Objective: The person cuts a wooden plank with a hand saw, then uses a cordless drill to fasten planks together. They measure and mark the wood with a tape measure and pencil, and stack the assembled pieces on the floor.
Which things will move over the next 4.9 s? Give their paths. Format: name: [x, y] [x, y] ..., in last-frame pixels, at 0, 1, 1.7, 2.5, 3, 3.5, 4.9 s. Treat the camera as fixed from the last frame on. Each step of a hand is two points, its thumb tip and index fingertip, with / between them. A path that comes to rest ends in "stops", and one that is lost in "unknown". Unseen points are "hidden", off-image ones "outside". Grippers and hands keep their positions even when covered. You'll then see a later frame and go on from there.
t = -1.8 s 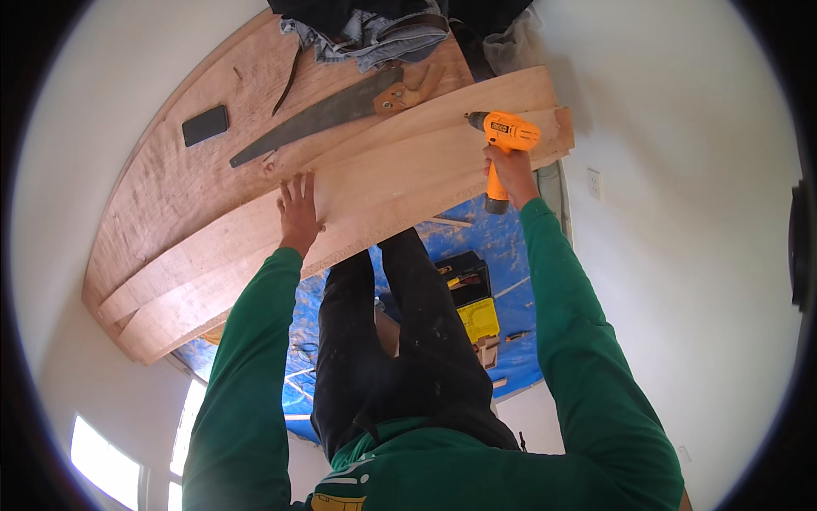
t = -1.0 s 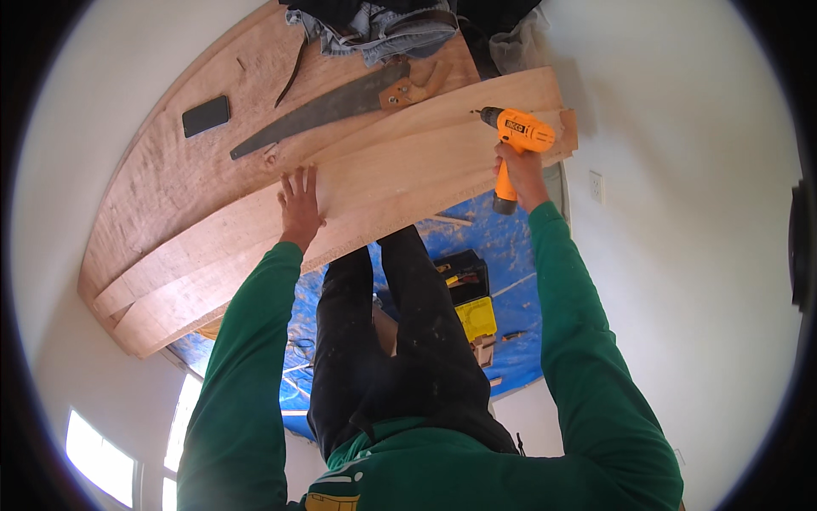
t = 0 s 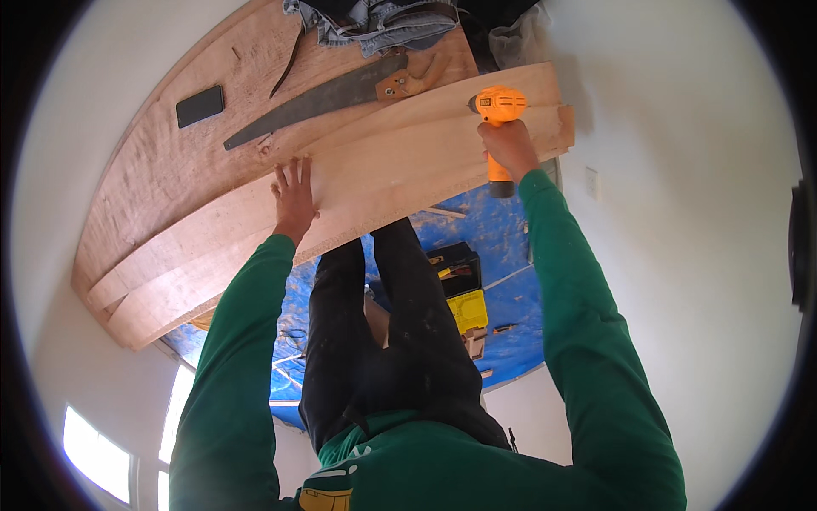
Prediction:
orange cordless drill: [500, 118] [506, 116] [521, 113] [398, 111] [280, 92] [277, 79] [277, 79]
narrow plywood strip: [329, 169] [329, 169] [329, 169] [329, 169] [329, 169] [267, 199] [230, 160]
left hand: [314, 214]/[305, 155] [339, 194]/[316, 150] [461, 111]/[464, 108] [354, 76]/[353, 75] [313, 222]/[303, 159] [310, 216]/[316, 161] [187, 208]/[194, 179]
right hand: [484, 129]/[486, 131] [490, 125]/[492, 125] [497, 132]/[497, 132] [439, 144]/[445, 125] [325, 85]/[317, 64] [471, 178]/[470, 125] [482, 83]/[456, 58]

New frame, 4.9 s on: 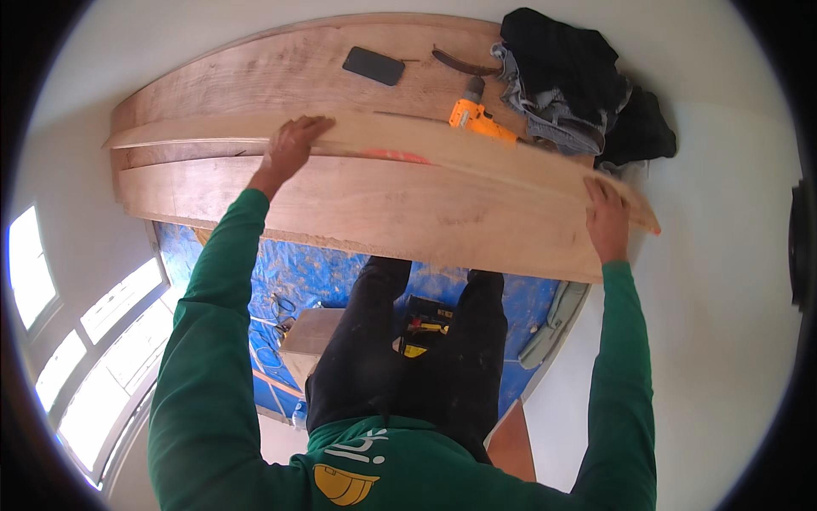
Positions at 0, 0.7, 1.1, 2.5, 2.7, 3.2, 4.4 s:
narrow plywood strip: [389, 134] [411, 125] [422, 140] stops
wide plywood plank: [370, 207] [370, 207] [370, 207] [422, 241] [426, 275] [451, 305] [440, 370]
left hand: [304, 138]/[330, 120] [329, 139]/[331, 99] [355, 195]/[338, 161] [441, 276]/[461, 255] [447, 252]/[463, 234] [466, 226]/[480, 209] [364, 313]/[378, 296]
right hand: [593, 207]/[589, 179] [520, 261]/[538, 235] [451, 318]/[463, 292] [621, 264]/[625, 248] [634, 325]/[643, 321] [652, 358]/[648, 346] [606, 434]/[623, 424]

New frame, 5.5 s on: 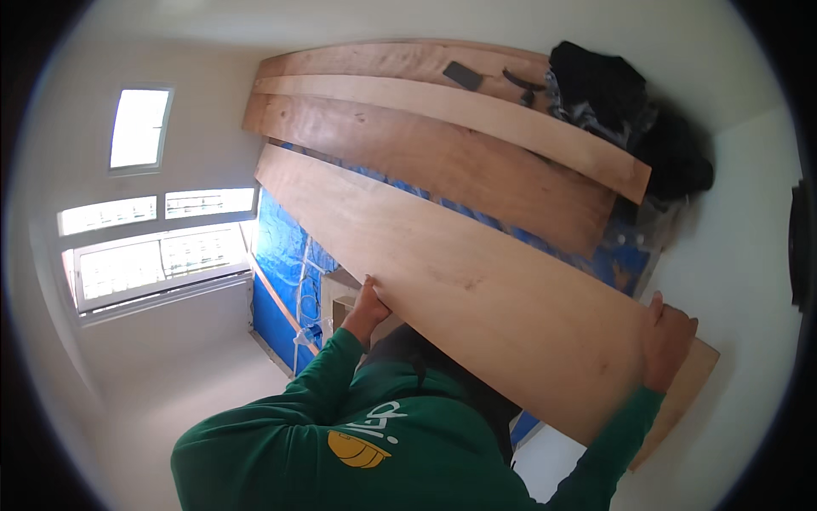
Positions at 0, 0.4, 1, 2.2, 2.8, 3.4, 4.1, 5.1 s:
wide plywood plank: [415, 262] [408, 225] [438, 210] [461, 188] [462, 198] [467, 188] [411, 159] [411, 159]
left hand: [368, 273]/[391, 274] [362, 248]/[386, 246] [391, 212]/[413, 212] [468, 209]/[475, 208] [460, 214]/[466, 212] [550, 265]/[537, 273] [429, 405]/[428, 410] [423, 333]/[437, 336]
right hand: [659, 295]/[657, 324] [666, 260]/[667, 288] [618, 221]/[623, 244] [609, 196]/[618, 192] [615, 294]/[610, 307] [582, 300]/[586, 300] [612, 333]/[609, 338] [578, 356]/[578, 356]

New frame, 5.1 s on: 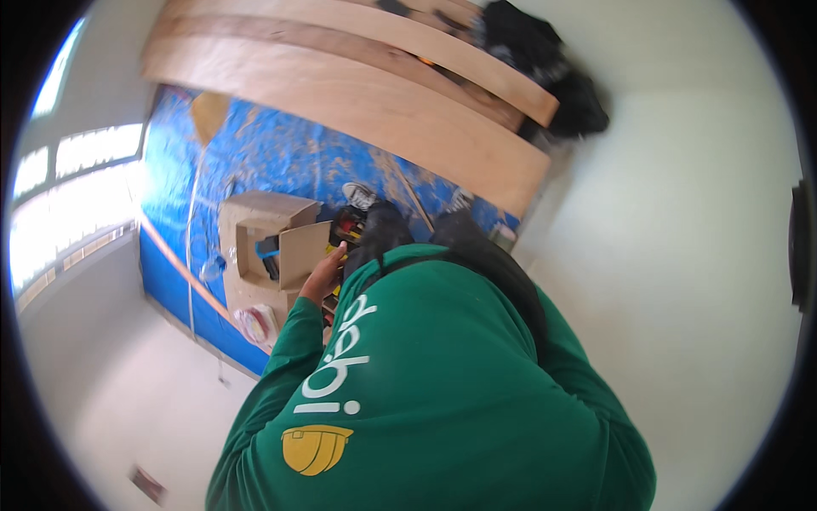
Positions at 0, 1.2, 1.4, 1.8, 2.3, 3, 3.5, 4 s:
left hand: [344, 241]/[354, 248] [323, 276]/[329, 271] [306, 295]/[306, 289] [486, 301]/[481, 301] [372, 304]/[374, 298] [472, 301]/[475, 295] [397, 313]/[395, 303] [407, 338]/[416, 335]
right hand: [489, 259]/[488, 261] [440, 146]/[449, 150] [424, 134]/[432, 132] [521, 158]/[524, 158] [479, 140]/[484, 142] [513, 152]/[519, 154] [476, 141]/[481, 146] [529, 187]/[531, 185]

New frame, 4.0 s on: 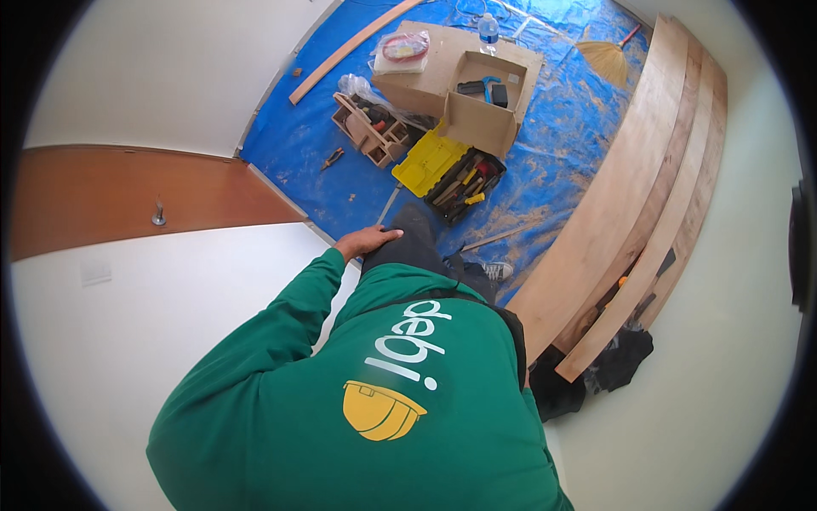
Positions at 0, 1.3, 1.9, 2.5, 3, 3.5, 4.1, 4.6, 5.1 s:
yellow-orange pencil: hidden hidden hidden hidden hidden [404, 131] [460, 264] [479, 283] [462, 271]
red tape measure: [485, 167] [485, 167] [485, 167] [485, 167] [485, 167] [485, 167] [485, 167] [475, 175] [462, 184]
left hand: [401, 231]/[389, 235] [446, 259]/[452, 253] [452, 245]/[457, 242] [446, 237]/[450, 236] [435, 208]/[439, 203] [439, 209]/[444, 211] [438, 217]/[440, 213] [481, 173]/[482, 172] [458, 189]/[457, 179]
right hand: [508, 353]/[506, 354] [483, 203]/[498, 205] [465, 195]/[467, 201] [447, 163]/[453, 163] [375, 129]/[378, 130] [404, 138]/[408, 137] [457, 269]/[460, 267] [475, 288]/[481, 286] [461, 271]/[455, 277]

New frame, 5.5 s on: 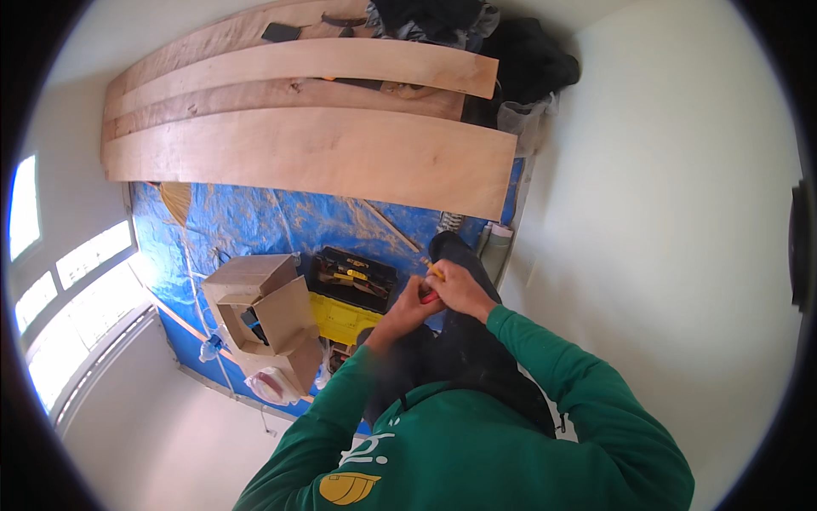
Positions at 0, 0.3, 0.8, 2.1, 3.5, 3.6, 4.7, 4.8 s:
yellow-orange pencil: [435, 272] [485, 258] [449, 266] [569, 225] [478, 261] [478, 257] [501, 240] [502, 239]
red tape measure: [428, 295] [465, 278] [419, 265] [290, 241] [485, 114] [489, 112] [507, 116] [508, 118]
left hand: [442, 308]/[427, 288] [480, 292]/[463, 266] [432, 286]/[423, 253] [313, 235]/[312, 237] [480, 117]/[477, 111] [487, 114]/[484, 109] [505, 125]/[504, 115] [505, 128]/[503, 114]
right hand: [429, 276]/[434, 276] [474, 261]/[474, 276] [431, 271]/[430, 274] [555, 232]/[557, 240] [473, 252]/[467, 250] [475, 247]/[469, 244] [500, 229]/[489, 226] [511, 234]/[499, 227]

